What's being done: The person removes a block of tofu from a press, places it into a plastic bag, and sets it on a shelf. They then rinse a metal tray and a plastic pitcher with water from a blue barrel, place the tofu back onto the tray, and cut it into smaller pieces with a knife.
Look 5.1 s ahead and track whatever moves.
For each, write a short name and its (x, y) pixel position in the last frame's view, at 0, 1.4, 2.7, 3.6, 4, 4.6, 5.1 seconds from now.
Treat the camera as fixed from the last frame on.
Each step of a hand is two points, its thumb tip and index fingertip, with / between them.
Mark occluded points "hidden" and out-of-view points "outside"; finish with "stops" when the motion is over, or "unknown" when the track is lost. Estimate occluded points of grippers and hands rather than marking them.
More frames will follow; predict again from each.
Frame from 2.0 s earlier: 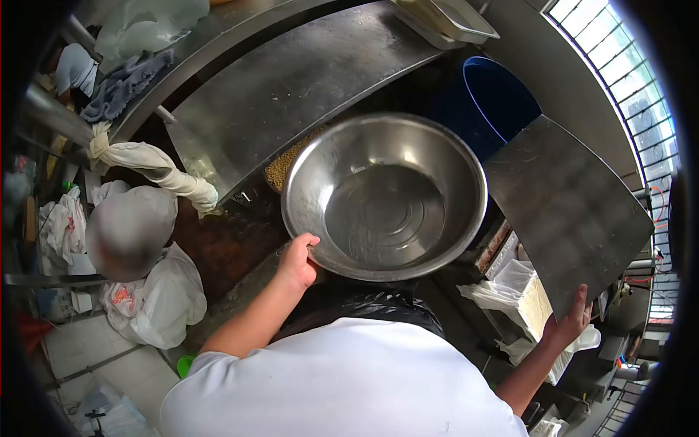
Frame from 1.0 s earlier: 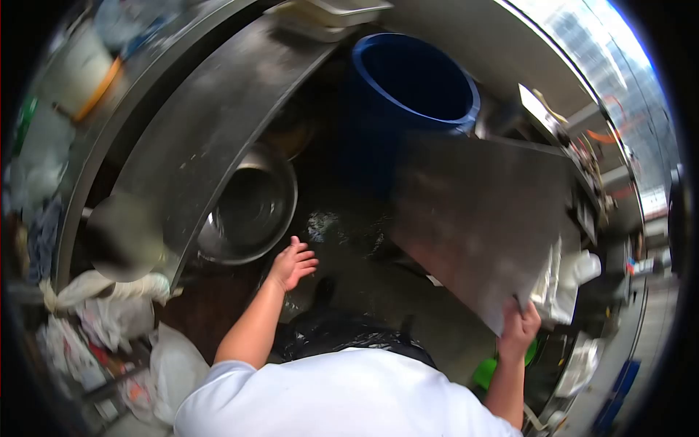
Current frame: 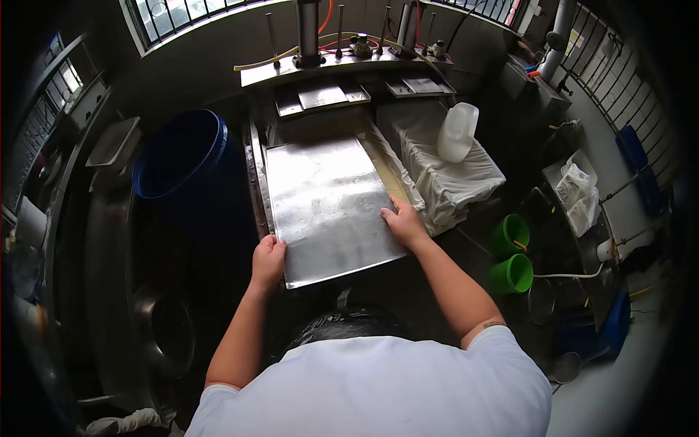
flat metal sheet: (330, 210) (340, 172) stops
white plastic pitcher: (458, 132) (369, 106) (217, 188) (206, 213) (155, 170) (119, 264) (123, 265)
left hand: (282, 239)/(285, 241) (262, 248)/(249, 239) (132, 293)/(113, 295) (134, 304)/(115, 299) (130, 297)/(112, 295) (129, 291)/(119, 285) (133, 382)/(131, 395)
right hand: (383, 207)/(388, 193) (347, 80)/(344, 70) (203, 185)/(206, 179) (197, 205)/(203, 200) (142, 166)/(148, 160) (85, 273)/(85, 264) (98, 261)/(89, 236)

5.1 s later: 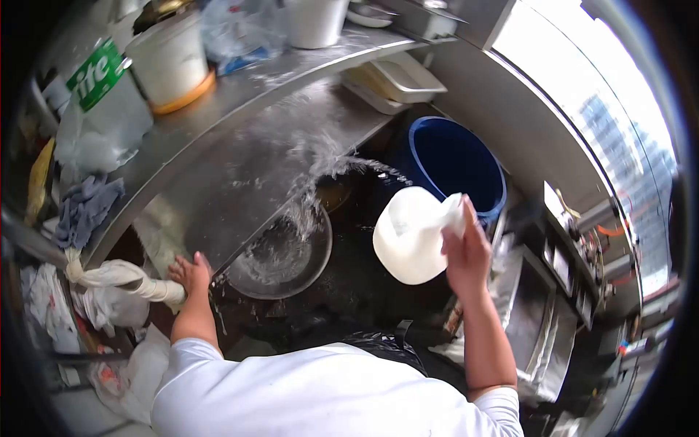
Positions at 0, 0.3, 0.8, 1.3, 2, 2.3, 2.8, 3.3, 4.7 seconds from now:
flat metal sheet: (522, 317) (522, 317) (522, 317) (522, 317) (519, 325) (508, 353) (499, 350) (392, 308) (316, 162)
white plastic pitcher: (415, 234) (453, 382) (497, 436) (582, 373) (554, 369) (554, 369) (554, 369) (554, 369) hidden
cloth-lined tofu mold: (522, 322) (522, 322) (522, 322) (522, 322) (509, 324) (498, 351) (489, 344) (385, 304) (316, 168)
left hand: (197, 252)/(175, 254) (272, 301)/(254, 295) (504, 377)/(514, 365) (559, 342)/(559, 334) (507, 309)/(501, 301) (493, 345)/(484, 340) (475, 367)/(464, 372) (339, 346)/(329, 353) (280, 187)/(261, 190)
right hand: (444, 229)/(462, 197) (475, 394)/(493, 377) (519, 420)/(526, 409) (604, 360)/(613, 355) (542, 339)/(543, 339) (528, 372)/(530, 370) (521, 367)/(522, 364) (456, 308)/(458, 301) (387, 165)/(363, 174)

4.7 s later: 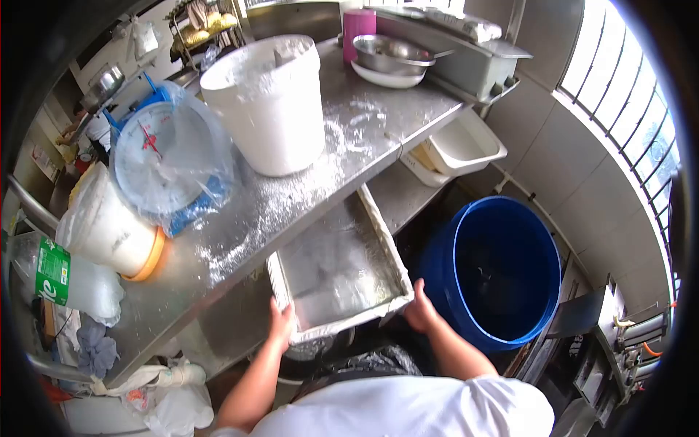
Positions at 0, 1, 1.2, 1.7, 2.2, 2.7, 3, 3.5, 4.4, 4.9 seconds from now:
cloth-lined tofu mold: (339, 268) (289, 293) (230, 325) (228, 332) (205, 361) (207, 359) (225, 348) (294, 292) (366, 253) (337, 272)
large tofu block: hidden hidden hidden hidden (236, 361) (233, 360) (230, 353) (233, 342) stops
left hand: (291, 300)/(274, 294) (265, 301)/(269, 283) (179, 319)/(207, 296) (215, 355)/(231, 339) (223, 368)/(242, 359) (214, 376)/(234, 371) (202, 376)/(221, 375) (197, 374)/(217, 370) (303, 255)/(292, 252) (264, 266)/(275, 265)
right hand: (418, 279)/(391, 281) (301, 300)/(318, 251) (254, 345)/(233, 321) (251, 366)/(224, 373) (252, 385)/(213, 381) (241, 379)/(216, 358) (252, 360)/(247, 321) (348, 243)/(363, 227) (426, 217)/(424, 213) (383, 273)/(411, 240)

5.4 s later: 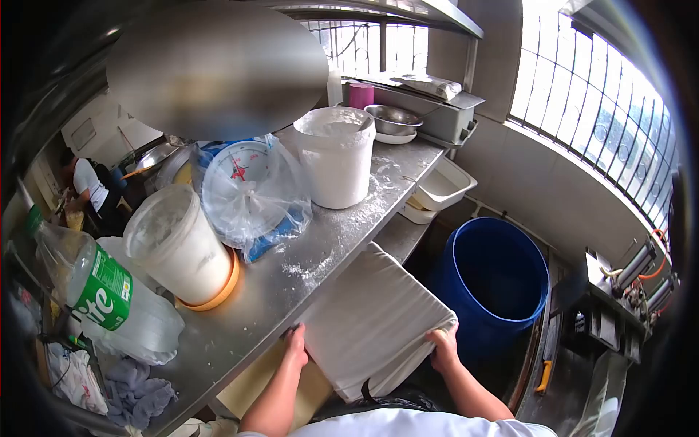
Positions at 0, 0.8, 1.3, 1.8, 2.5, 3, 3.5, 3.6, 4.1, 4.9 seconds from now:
cloth-lined tofu mold: (371, 322) (596, 348) outside (565, 401) (578, 383) (578, 383) (578, 383) (578, 383) (578, 383) hidden
large tofu block: (268, 391) (268, 391) (268, 391) (268, 391) (268, 391) (268, 391) (266, 388) (266, 387) (270, 382) (272, 362)
orange-handled knife: (547, 361) (547, 361) (547, 361) (547, 361) (552, 344) (556, 360) (486, 359) (452, 373) (400, 352) (312, 350)
left hand: (302, 320)/(303, 321) (620, 343)/(605, 340) (578, 424)/(567, 430) (469, 392)/(458, 393) (317, 409)/(308, 411) outside outside outside outside (250, 427)/(242, 431)
right hand: (429, 333)/(442, 313) outside/(581, 436) unknown

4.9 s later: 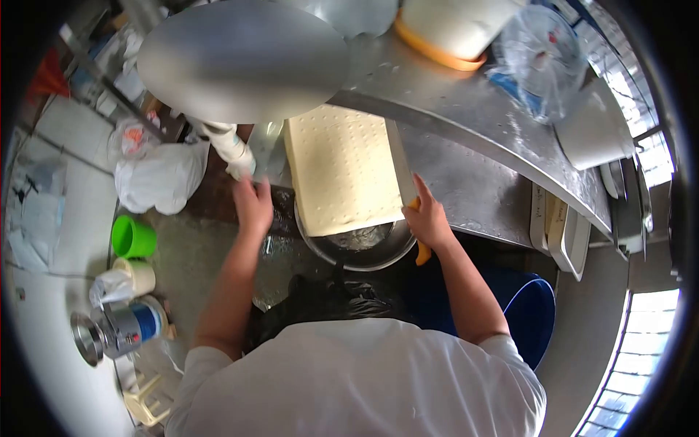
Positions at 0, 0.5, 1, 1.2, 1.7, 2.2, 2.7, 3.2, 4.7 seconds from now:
orange-handled knife: (407, 191) (349, 120) (347, 121) (350, 137) (375, 254) (398, 200) (376, 117) (386, 161) (450, 274)
left hand: (266, 179)/(254, 176) (212, 77)/(192, 70) (215, 80)/(190, 73) (214, 90)/(192, 75) (215, 74)/(186, 69) (215, 74)/(187, 67) (211, 83)/(184, 73) (215, 72)/(199, 65) (300, 216)/(305, 220)
right hand: (410, 202)/(414, 175) (344, 112)/(342, 88) (346, 114)/(341, 98) (351, 136)/(343, 117) (377, 266)/(379, 235) (402, 223)/(408, 195) (369, 104)/(367, 84) (388, 165)/(382, 140) (435, 313)/(453, 286)

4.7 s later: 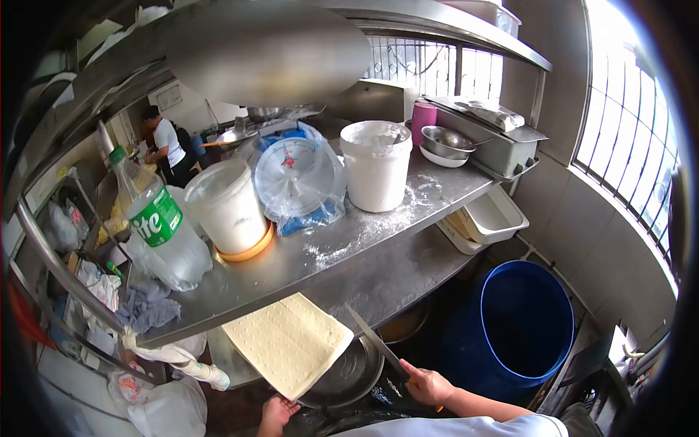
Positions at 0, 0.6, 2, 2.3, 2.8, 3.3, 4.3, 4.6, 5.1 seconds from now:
large tofu block: (288, 343) (285, 339) (279, 346) (281, 341) (283, 346) (285, 348) (335, 316) stops
orange-handled knife: (391, 355) (374, 371) (247, 341) (267, 361) (322, 405) (403, 405) (427, 318) (429, 330) (392, 327)
left hand: (281, 391)/(287, 392) (290, 396)/(293, 396) (295, 399)/(303, 400) (298, 399)/(302, 399) (299, 402)/(303, 399) (298, 400)/(301, 397) (392, 329)/(393, 326) (340, 357)/(340, 357) (308, 370)/(309, 368)
right hand: (409, 384)/(404, 359) (398, 396)/(387, 371) (244, 341)/(242, 338) (265, 362)/(255, 349) (331, 413)/(316, 394) (419, 430)/(416, 415) (429, 343)/(432, 337) (431, 351)/(435, 343) (398, 350)/(401, 330)

